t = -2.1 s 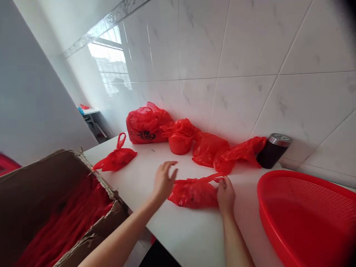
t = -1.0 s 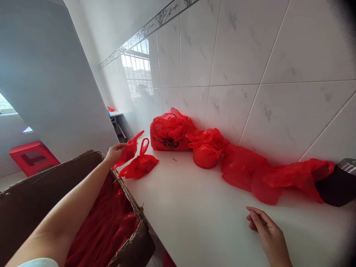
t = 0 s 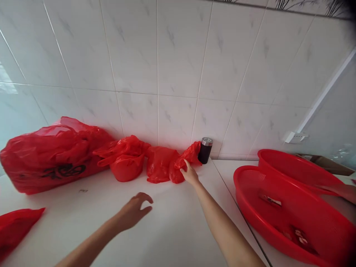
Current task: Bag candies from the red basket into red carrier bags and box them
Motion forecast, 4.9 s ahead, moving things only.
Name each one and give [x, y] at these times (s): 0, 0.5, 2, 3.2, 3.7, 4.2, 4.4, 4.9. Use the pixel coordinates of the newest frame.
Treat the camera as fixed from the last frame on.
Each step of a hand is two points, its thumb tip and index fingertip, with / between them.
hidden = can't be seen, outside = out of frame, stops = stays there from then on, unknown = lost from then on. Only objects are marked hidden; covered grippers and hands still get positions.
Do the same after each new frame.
red carrier bag: [188, 158] [175, 211] [183, 246] outside outside outside outside outside
handful of wrapped candies: [271, 200] [271, 200] [271, 200] [271, 200] [229, 199] [238, 217] [235, 215] [233, 212]
left hand: [152, 207]/[154, 204] [161, 193]/[169, 193] [149, 223]/[159, 217] outside/[181, 265] unknown
right hand: [183, 169]/[185, 161] [184, 230]/[178, 227] outside [251, 203]/[243, 193] [230, 217]/[222, 189] [254, 250]/[228, 211] [241, 243]/[223, 212] [235, 220]/[230, 213]

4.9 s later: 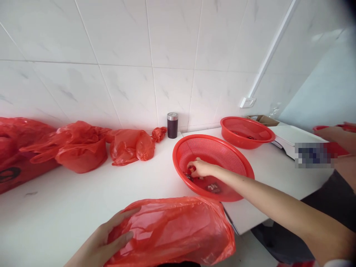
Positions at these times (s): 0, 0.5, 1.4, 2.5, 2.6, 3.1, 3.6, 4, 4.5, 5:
red carrier bag: [172, 232] [168, 221] [156, 214] [131, 221] [119, 212] [115, 213] [89, 230] [114, 211] [108, 222] [111, 217]
handful of wrapped candies: [191, 171] [194, 154] [157, 206] [136, 212] hidden hidden hidden hidden hidden hidden
left hand: [133, 226]/[141, 206] [131, 222]/[136, 197] [120, 215]/[117, 196] [64, 213]/[63, 219] [44, 182]/[52, 185] [88, 170]/[101, 149] [111, 154]/[114, 167] [107, 189]/[114, 192] [109, 185]/[122, 184] [68, 221]/[80, 225]
right hand: [192, 177]/[189, 173] [194, 163]/[191, 161] [205, 182]/[203, 180] [192, 188]/[191, 192] [179, 151]/[177, 151] [133, 136]/[135, 131] [115, 161]/[112, 155] [113, 170]/[109, 166] [118, 183]/[125, 188] [144, 176]/[154, 180]

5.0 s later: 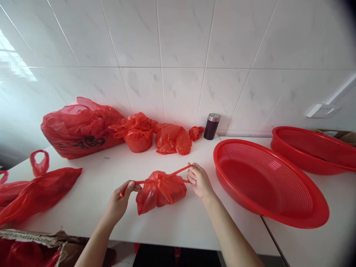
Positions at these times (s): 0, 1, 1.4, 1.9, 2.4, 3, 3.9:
red carrier bag: [161, 191] [165, 191] [166, 190] [163, 190] [159, 191] [152, 177] [175, 212]
left hand: [135, 182]/[139, 189] [146, 177]/[147, 186] [154, 175]/[155, 180] [144, 173]/[145, 177] [131, 168]/[125, 184] [99, 157]/[103, 171] [177, 215]/[172, 207]
right hand: [189, 166]/[197, 173] [184, 178]/[179, 172] [174, 180]/[175, 177] [177, 178]/[180, 178] [185, 171]/[191, 179] [198, 140]/[199, 141] [166, 164]/[168, 168]

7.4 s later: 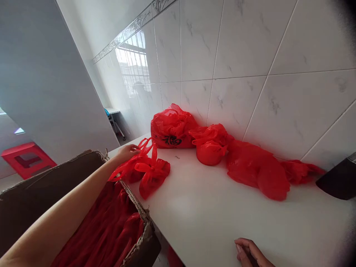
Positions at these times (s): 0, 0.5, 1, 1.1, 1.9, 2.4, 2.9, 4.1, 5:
red carrier bag: [154, 177] [155, 176] [151, 175] [147, 171] stops
red carrier bag: [299, 171] [299, 171] [299, 171] [299, 171] [301, 167] [265, 200] [266, 258] [272, 246] outside
left hand: [142, 151]/[139, 153] [155, 163]/[154, 162] [157, 174]/[157, 175] [172, 192]/[172, 192] [288, 262]/[289, 265] [264, 198]/[265, 194] [215, 211]/[211, 205] outside/[270, 250] [261, 259]/[284, 244]

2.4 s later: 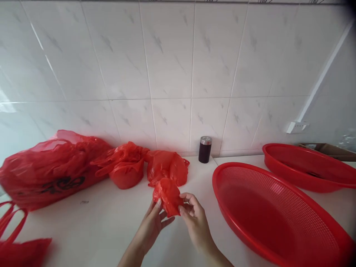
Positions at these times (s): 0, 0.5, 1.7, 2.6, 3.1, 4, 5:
red carrier bag: [167, 197] [168, 266] [166, 251] outside outside outside hidden
red plastic basket: [310, 168] [310, 168] [310, 168] [310, 168] [310, 168] [325, 233] [263, 199]
handful of wrapped candies: hidden hidden hidden hidden hidden [296, 221] [227, 185]
left hand: [161, 198]/[166, 192] [115, 254]/[117, 247] outside/[164, 245] [165, 258]/[174, 228] [145, 245]/[141, 224] outside/[160, 246] unknown
right hand: [181, 202]/[179, 195] [225, 260]/[225, 254] outside/[165, 262] outside/[173, 240] [198, 248]/[182, 232] [254, 254]/[244, 217] [228, 203]/[222, 184]

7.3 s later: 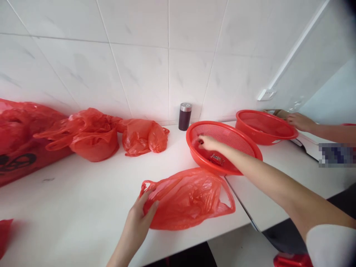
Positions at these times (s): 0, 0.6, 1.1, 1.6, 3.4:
red carrier bag: [185, 199] [183, 191] [181, 191] [178, 198] [165, 208]
handful of wrapped candies: [199, 142] [187, 190] [187, 190] [187, 190] hidden
small bunch of wrapped candies: [217, 158] [215, 158] [214, 157] [180, 202] hidden
left hand: [156, 198]/[156, 186] [160, 194]/[158, 180] [154, 197]/[151, 181] [148, 184]/[151, 182] unknown
right hand: [198, 144]/[197, 141] [195, 162]/[187, 158] [214, 164]/[214, 161] [182, 189]/[180, 179] [224, 192]/[214, 169]

